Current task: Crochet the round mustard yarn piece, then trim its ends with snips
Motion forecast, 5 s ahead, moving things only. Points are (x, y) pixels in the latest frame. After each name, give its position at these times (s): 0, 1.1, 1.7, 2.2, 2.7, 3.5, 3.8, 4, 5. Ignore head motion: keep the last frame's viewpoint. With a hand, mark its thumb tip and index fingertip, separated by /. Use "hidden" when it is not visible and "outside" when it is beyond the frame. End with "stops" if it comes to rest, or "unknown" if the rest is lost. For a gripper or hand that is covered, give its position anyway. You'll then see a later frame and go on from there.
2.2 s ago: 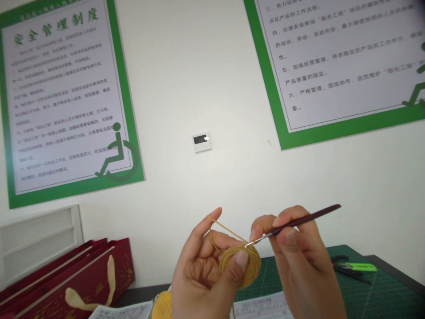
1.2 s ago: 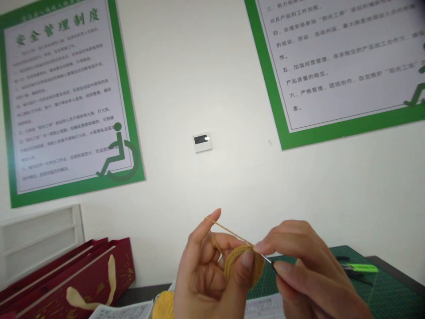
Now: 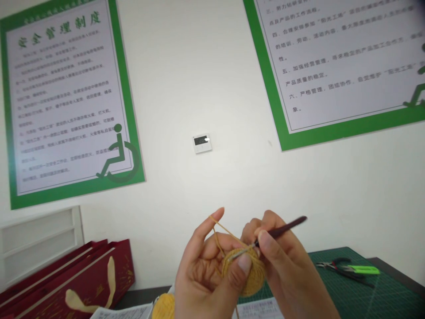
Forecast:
round mustard crochet piece: (246, 272) (243, 266) (240, 264) (241, 266) (244, 268) (242, 266) (246, 279) (246, 278) (244, 276)
crochet hook with dark red handle: (270, 237) (282, 230) (328, 243) (332, 244) (277, 280) (289, 278) (278, 227) (262, 237) (271, 232)
left hand: (251, 252)/(220, 210) (253, 250)/(224, 218) (251, 249)/(224, 221) (253, 250)/(226, 222) (255, 252)/(225, 218) (253, 248)/(206, 207) (251, 259)/(214, 207) (253, 259)/(218, 209) (252, 258)/(226, 217)
right hand: (261, 228)/(264, 245) (270, 229)/(266, 234) (290, 246)/(286, 246) (290, 242)/(287, 241) (271, 269)/(265, 292) (260, 265)/(261, 267) (276, 221)/(272, 242) (262, 224)/(262, 246) (270, 230)/(261, 240)

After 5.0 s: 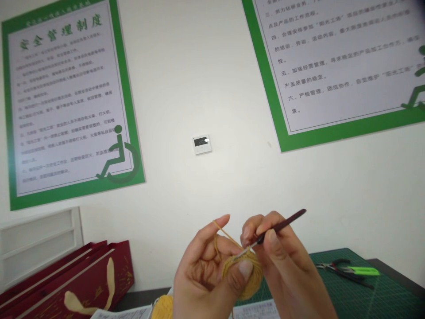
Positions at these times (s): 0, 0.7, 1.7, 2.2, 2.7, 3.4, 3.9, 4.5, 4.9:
round mustard crochet piece: (244, 276) (241, 270) (245, 279) (243, 269) (245, 277) (248, 291) (245, 272) (241, 273) (240, 275)
crochet hook with dark red handle: (270, 233) (310, 236) (321, 281) (283, 280) (263, 239) (291, 234) (287, 231) (329, 244) (276, 288)
left hand: (252, 259)/(226, 218) (251, 252)/(223, 219) (250, 259)/(225, 220) (251, 248)/(219, 212) (249, 256)/(225, 216) (254, 276)/(239, 220) (255, 256)/(232, 224) (253, 255)/(229, 226) (251, 256)/(227, 224)
right hand: (269, 231)/(260, 240) (290, 242)/(283, 242) (266, 266)/(264, 259) (262, 267)/(260, 266) (256, 233)/(257, 246) (293, 232)/(282, 244) (278, 234)/(270, 236) (291, 247)/(286, 249) (267, 269)/(267, 296)

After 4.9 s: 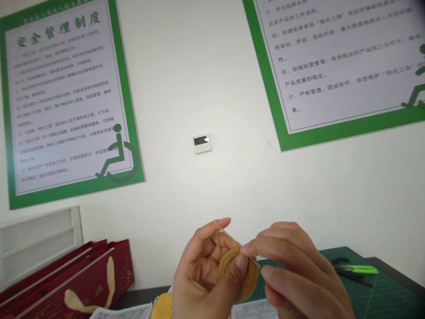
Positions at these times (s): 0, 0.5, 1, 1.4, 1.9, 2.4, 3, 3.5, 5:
crochet hook with dark red handle: (276, 286) (253, 259) (314, 238) (305, 274) (312, 254) (327, 273) (330, 274) (273, 274) (276, 273)
left hand: (250, 255)/(226, 222) (246, 249)/(222, 215) (244, 248)/(214, 209) (242, 251)/(217, 212) (244, 254)/(221, 214) (247, 252)/(220, 212) (244, 250)/(216, 215) unknown
right hand: (267, 267)/(267, 294) (256, 255)/(252, 269) (287, 237)/(282, 240) (259, 259)/(263, 257) (286, 254)/(286, 246) (281, 262)/(280, 255) (276, 261)/(272, 257) (275, 264)/(270, 276) (256, 255)/(258, 264)

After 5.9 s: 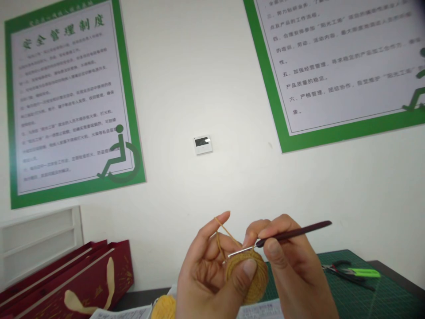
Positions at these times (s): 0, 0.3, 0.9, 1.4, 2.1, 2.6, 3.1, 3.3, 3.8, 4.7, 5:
round mustard crochet piece: (248, 276) (244, 273) (241, 271) (251, 278) (246, 273) (244, 277) (251, 290) (247, 292) (247, 276) (242, 271) (250, 277)
crochet hook with dark red handle: (280, 237) (291, 231) (342, 280) (328, 279) (336, 271) (269, 235) (304, 268) (301, 240) (286, 234) (343, 282) (282, 284)
left hand: (255, 259)/(226, 215) (249, 253)/(224, 216) (252, 251)/(224, 217) (253, 254)/(214, 209) (250, 249)/(201, 207) (247, 252)/(207, 207) (254, 269)/(236, 215) (251, 273)/(234, 214) (253, 254)/(222, 211) (250, 250)/(219, 212) (256, 256)/(220, 212)
right hand: (269, 242)/(263, 243) (282, 234)/(275, 236) (283, 261)/(275, 260) (282, 265)/(281, 262) (279, 251)/(275, 251) (260, 226)/(265, 247) (275, 264)/(272, 262) (295, 243)/(285, 249) (272, 237)/(266, 239) (280, 262)/(274, 264) (272, 271)/(270, 292)

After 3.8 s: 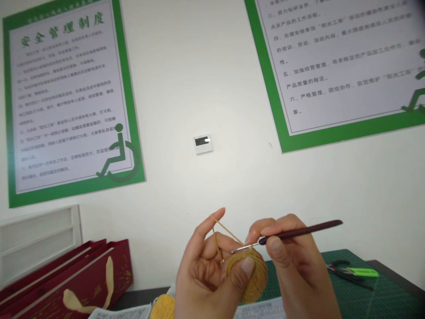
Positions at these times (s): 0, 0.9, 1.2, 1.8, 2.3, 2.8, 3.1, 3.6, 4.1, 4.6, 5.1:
round mustard crochet piece: (248, 276) (242, 272) (250, 278) (243, 277) (247, 280) (248, 287) (245, 291) (248, 277) (245, 275) (245, 273) (252, 285)
crochet hook with dark red handle: (287, 235) (345, 283) (283, 284) (259, 265) (278, 227) (271, 273) (293, 233) (285, 232) (316, 235) (319, 288) (316, 284)
left hand: (253, 255)/(222, 211) (250, 250)/(219, 212) (257, 256)/(220, 212) (253, 253)/(217, 212) (250, 254)/(213, 207) (257, 264)/(233, 213) (253, 273)/(236, 215) (252, 255)/(227, 216) (251, 253)/(226, 218) (253, 252)/(226, 218) (252, 261)/(226, 217)
right hand: (272, 237)/(266, 240) (281, 262)/(275, 265) (272, 272)/(271, 293) (261, 260)/(262, 277) (274, 222)/(270, 243) (267, 267)/(266, 269) (293, 232)/(283, 244) (279, 234)/(270, 238) (292, 239)/(285, 241) (278, 266)/(273, 270) (270, 264)/(269, 260)

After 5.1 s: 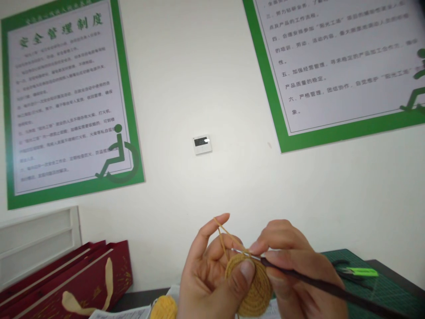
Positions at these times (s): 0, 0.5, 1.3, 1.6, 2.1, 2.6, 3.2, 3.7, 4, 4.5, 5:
round mustard crochet piece: (250, 284) (246, 272) (247, 283) (249, 292) (246, 277) (241, 273) (240, 271) (246, 284) (246, 273) (246, 278) (249, 289)
crochet hook with dark red handle: (312, 283) (298, 279) (269, 269) (294, 231) (283, 233) (306, 232) (335, 282) (299, 275) (283, 276) (263, 237) (291, 247)
left hand: (250, 261)/(224, 217) (249, 247)/(212, 209) (256, 262)/(232, 215) (254, 277)/(238, 219) (252, 256)/(230, 219) (248, 250)/(227, 220) (250, 250)/(228, 222) (249, 259)/(225, 215) (250, 246)/(208, 208) (249, 252)/(219, 211) (251, 269)/(238, 217)
right hand: (267, 263)/(266, 259) (267, 261)/(265, 261) (259, 262)/(259, 266) (291, 229)/(281, 242) (273, 237)/(266, 240) (285, 239)/(278, 240) (277, 260)/(269, 258) (259, 260)/(261, 265) (263, 264)/(263, 263) (257, 231)/(260, 246) (286, 249)/(276, 248)

